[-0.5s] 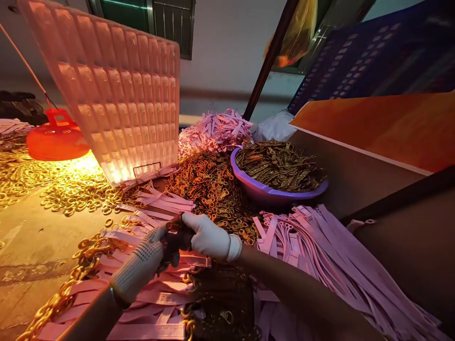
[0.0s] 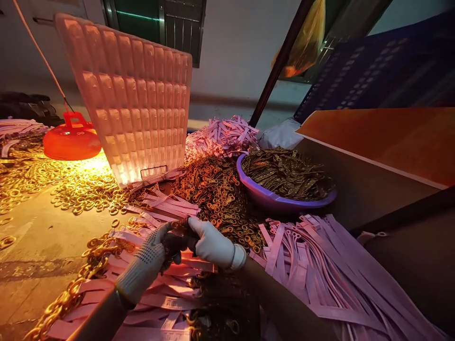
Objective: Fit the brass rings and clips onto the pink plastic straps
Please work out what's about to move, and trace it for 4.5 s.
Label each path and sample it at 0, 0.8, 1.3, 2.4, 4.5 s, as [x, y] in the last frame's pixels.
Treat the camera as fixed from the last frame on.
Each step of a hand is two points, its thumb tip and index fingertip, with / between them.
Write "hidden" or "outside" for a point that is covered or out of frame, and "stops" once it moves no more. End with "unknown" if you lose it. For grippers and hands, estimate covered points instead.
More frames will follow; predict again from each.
long brass link: [186, 233] [201, 230] [198, 219] [206, 217] [190, 219]
left hand: [183, 234]/[184, 229] [188, 235]/[187, 224] [190, 244]/[201, 226] [192, 227]/[192, 222] [186, 212]/[180, 220]
right hand: [177, 246]/[176, 237] [193, 236]/[190, 218] [192, 228]/[190, 220] [200, 223]/[197, 209] unknown

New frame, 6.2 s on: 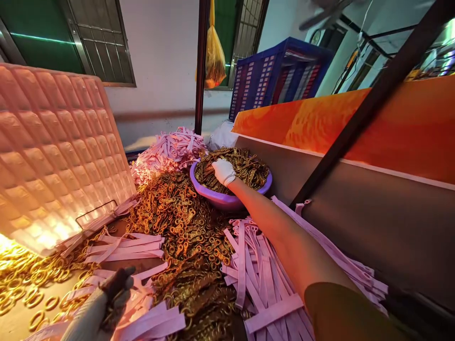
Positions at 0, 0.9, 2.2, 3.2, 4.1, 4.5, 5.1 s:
handful of brass rings: [114, 303] hidden outside hidden hidden hidden hidden
long brass link: hidden hidden [131, 284] [142, 318] [168, 269] [154, 254] [142, 283]
right hand: [214, 169]/[215, 168] [205, 166]/[208, 164] [127, 282]/[126, 283] [149, 324]/[148, 305] [178, 274]/[174, 262] [162, 262]/[154, 259] [148, 286]/[144, 279]

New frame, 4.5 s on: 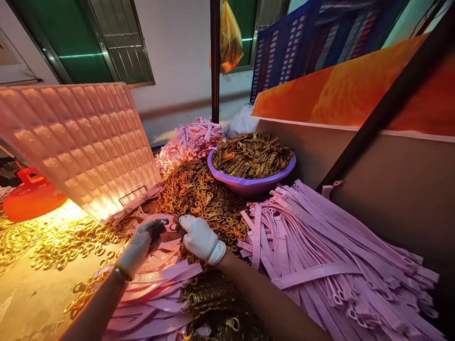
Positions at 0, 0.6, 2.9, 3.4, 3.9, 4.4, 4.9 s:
long brass link: [178, 225] [170, 245] hidden hidden hidden hidden hidden
long brass link: hidden hidden [166, 250] [170, 264] [186, 243] [195, 237] [167, 262]
left hand: [165, 223]/[167, 226] [166, 255]/[167, 260] unknown
right hand: [184, 231]/[177, 229] [174, 247]/[171, 243] [167, 249]/[163, 244] [179, 267]/[170, 258] [193, 248]/[189, 244] [204, 247]/[191, 242] [176, 263]/[171, 262]

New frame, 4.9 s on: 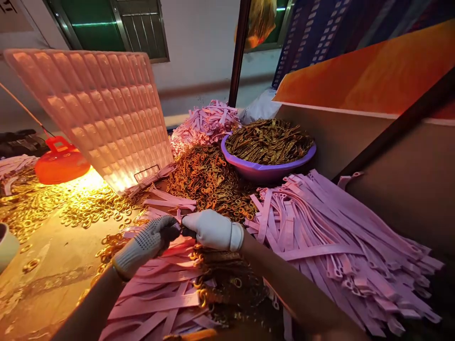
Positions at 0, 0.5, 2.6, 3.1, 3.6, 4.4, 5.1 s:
long brass link: hidden hidden hidden hidden [193, 191] [187, 221] [222, 204]
left hand: [183, 227]/[177, 236] [172, 218]/[169, 232] [174, 214]/[177, 214] [180, 221]/[188, 218] [180, 216]/[185, 217] [178, 226]/[179, 235] [195, 198]/[192, 202]
right hand: [192, 231]/[187, 230] [186, 223]/[181, 220] [245, 143]/[247, 142] unknown

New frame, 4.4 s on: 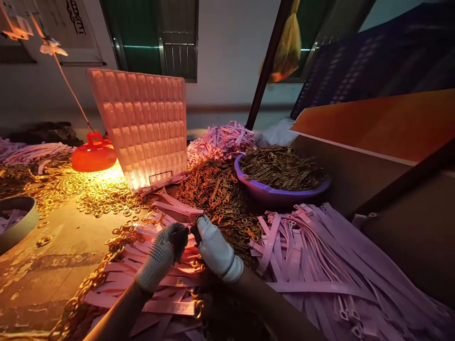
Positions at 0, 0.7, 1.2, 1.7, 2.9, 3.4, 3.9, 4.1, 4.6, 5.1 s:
handful of brass rings: hidden hidden hidden hidden hidden hidden [183, 233] [176, 241] hidden hidden
long brass link: [195, 227] [230, 218] [210, 225] [188, 232] [190, 246] [227, 226] hidden hidden hidden hidden
long brass link: hidden hidden hidden hidden hidden hidden hidden [220, 191] [188, 242] [203, 257]
left hand: [187, 230]/[185, 239] [203, 207]/[201, 211] [199, 208]/[198, 208] [181, 241]/[185, 241] [190, 246]/[189, 256] unknown
right hand: [197, 234]/[189, 225] [224, 217]/[218, 216] unknown

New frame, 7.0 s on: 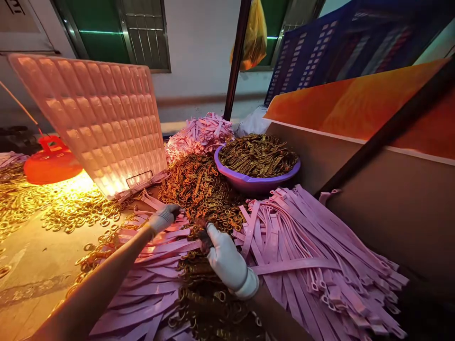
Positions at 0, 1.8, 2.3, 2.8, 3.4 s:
long brass link: hidden hidden hidden [224, 155] [159, 240]
pink plastic strap: hidden [154, 244] [171, 233] [171, 233] hidden

